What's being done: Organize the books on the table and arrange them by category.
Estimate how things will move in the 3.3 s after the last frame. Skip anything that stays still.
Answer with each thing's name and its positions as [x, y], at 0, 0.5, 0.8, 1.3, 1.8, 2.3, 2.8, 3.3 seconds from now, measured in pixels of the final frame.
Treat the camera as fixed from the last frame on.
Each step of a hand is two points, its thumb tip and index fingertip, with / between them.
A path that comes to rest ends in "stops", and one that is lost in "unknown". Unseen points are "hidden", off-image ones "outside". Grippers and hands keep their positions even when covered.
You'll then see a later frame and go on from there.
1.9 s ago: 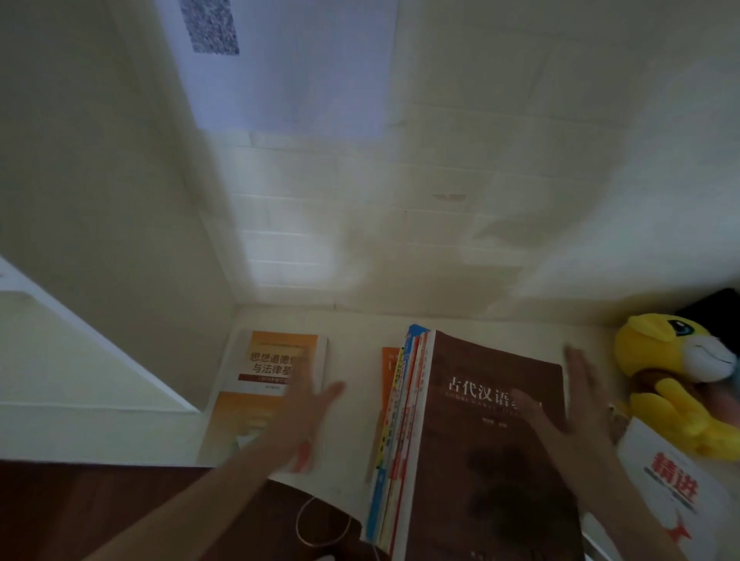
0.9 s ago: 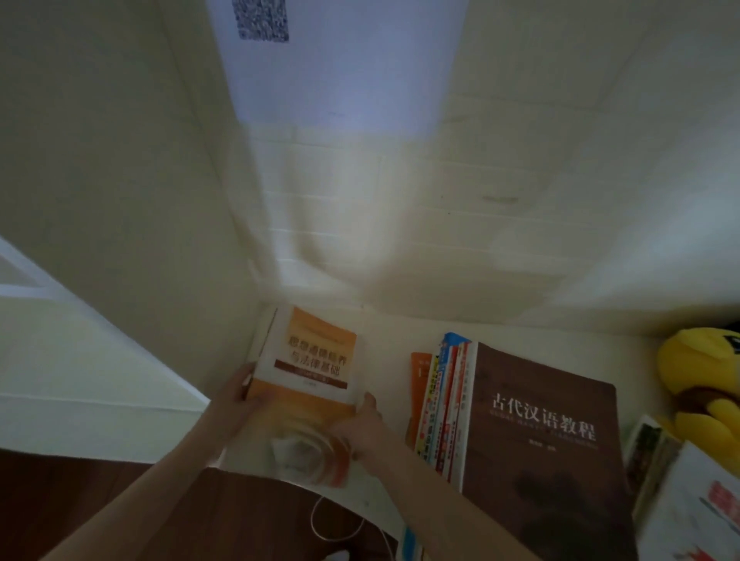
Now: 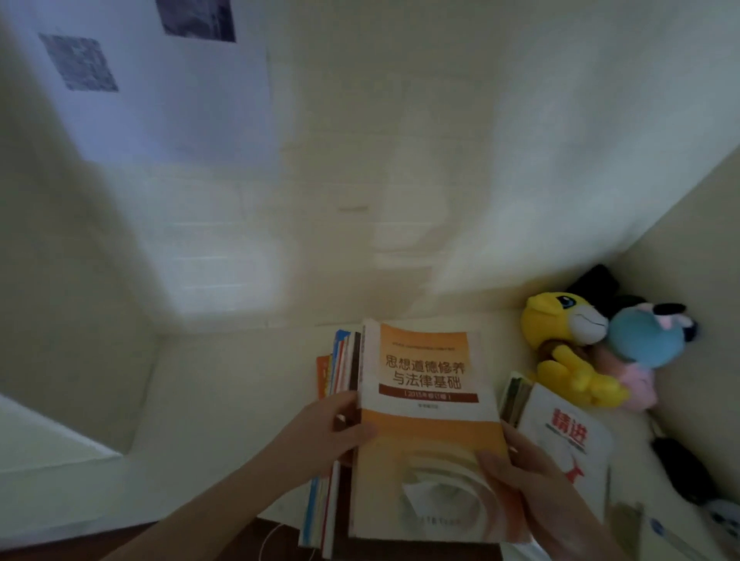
orange and white textbook: [430, 428] [520, 455] [564, 473] [645, 533] outside outside outside outside
left hand: [377, 418]/[384, 400] [458, 436]/[471, 399] [512, 478]/[508, 393] [594, 543]/[598, 460] outside/[665, 550] outside outside outside
right hand: [475, 461]/[460, 425] [543, 489]/[535, 450] [583, 513]/[574, 475] outside/[653, 541] outside outside outside outside

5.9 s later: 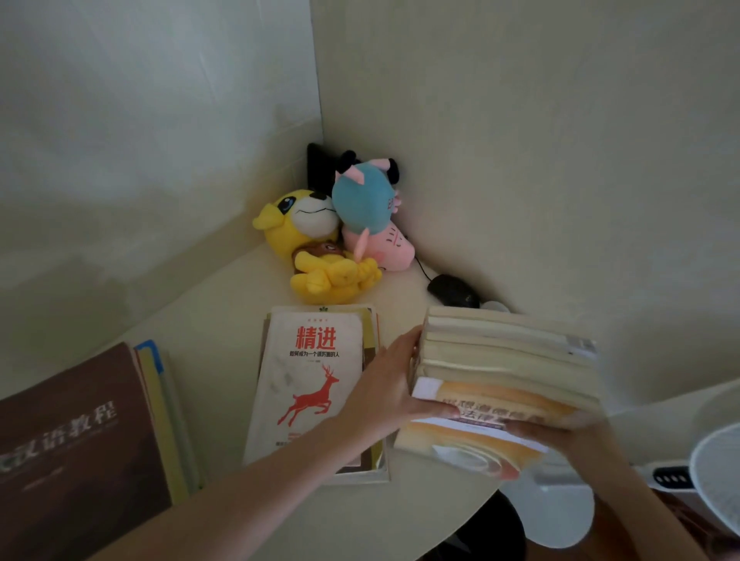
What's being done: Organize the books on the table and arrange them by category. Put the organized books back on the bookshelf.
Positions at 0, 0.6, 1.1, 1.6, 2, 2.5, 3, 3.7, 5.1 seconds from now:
orange and white textbook: hidden [470, 419] [425, 422] stops
book stack with pale green education textbook: hidden [406, 421] [370, 438] stops
small book bundle with white red-deer cover: [306, 390] [306, 390] [306, 390] [300, 390] [304, 393] [301, 414] [315, 365] [317, 331] [539, 270]
olive green book with orange flower: [369, 345] [369, 345] [369, 345] [369, 345] [369, 345] [369, 345] [369, 345] [369, 345] [319, 394]

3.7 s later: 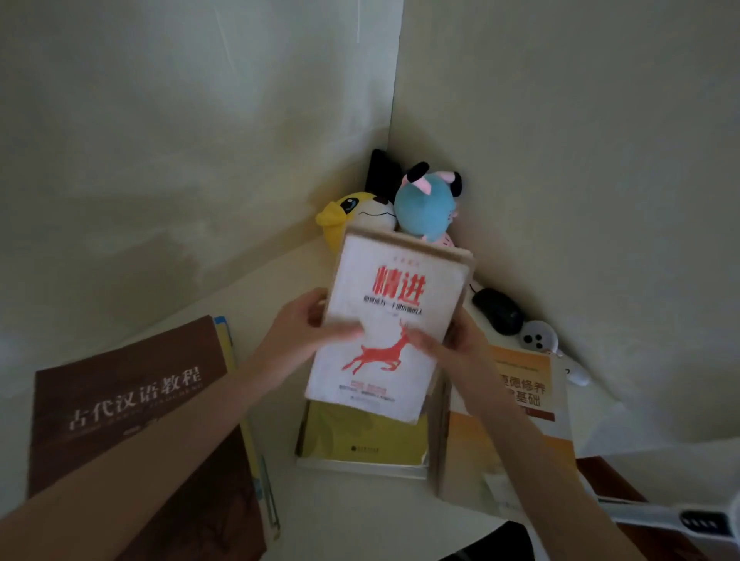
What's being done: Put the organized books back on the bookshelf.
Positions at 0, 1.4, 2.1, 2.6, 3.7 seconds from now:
small book bundle with white red-deer cover: [387, 327] [605, 296] [549, 335] [470, 385] [517, 434]
olive green book with orange flower: [365, 428] [370, 387] stops
left hand: [370, 338]/[355, 302] [347, 381]/[327, 365] [341, 372]/[333, 343] [342, 376]/[324, 346] [338, 364]/[318, 354]
right hand: [408, 337]/[420, 305] [632, 308]/[603, 290] [575, 341]/[547, 328] [480, 382]/[480, 366] [517, 439]/[563, 400]

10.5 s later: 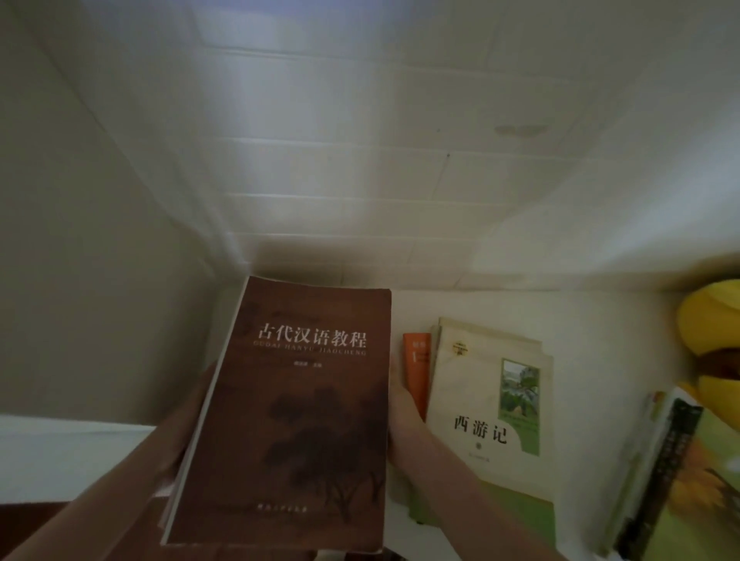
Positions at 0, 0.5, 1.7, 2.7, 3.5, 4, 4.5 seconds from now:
cream and green Journey to the West book: [488, 434] [488, 434] [590, 450] [624, 482] outside outside outside
cream book with red title: [491, 331] [491, 331] [453, 420] [438, 419] [464, 415] [468, 416] [476, 420]

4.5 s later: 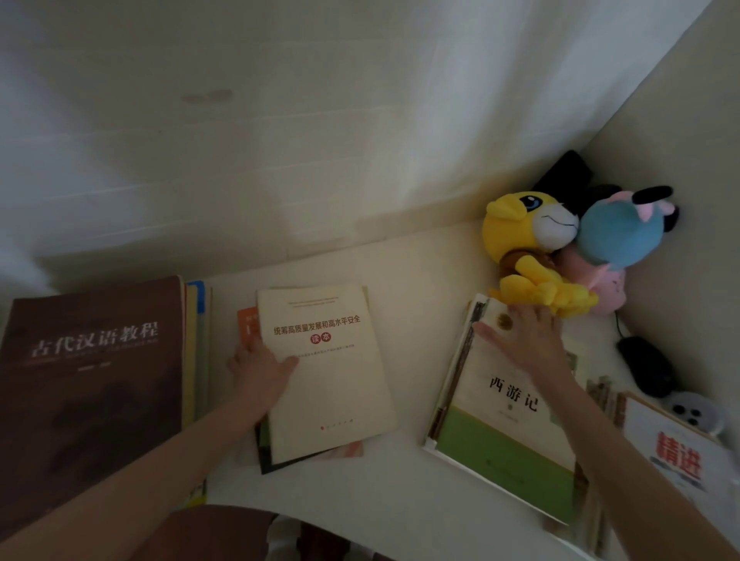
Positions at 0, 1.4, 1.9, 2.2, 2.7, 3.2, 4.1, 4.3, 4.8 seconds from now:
cream book with red title: [327, 370] [324, 367] [324, 367] [324, 367] [324, 367] [323, 368] [350, 366] [357, 354] [397, 330]
cream and green Dawn Blossoms book: [265, 434] [265, 434] [265, 434] [265, 434] [265, 434] [265, 434] [278, 392] [280, 374] [279, 328]
left hand: [294, 357]/[265, 328] [460, 466]/[448, 376] [461, 464]/[448, 377] [473, 458]/[460, 360] [365, 391]/[327, 308] [300, 353]/[277, 319] [307, 339]/[302, 326] [301, 330]/[301, 315] [239, 302]/[248, 290]
right hand: [472, 322]/[505, 314] [481, 290]/[504, 322] [477, 293]/[497, 317] [476, 297]/[497, 316] [358, 334]/[380, 272] [330, 372]/[377, 310] [381, 351]/[376, 337] [389, 339]/[386, 326] [427, 318]/[427, 303]

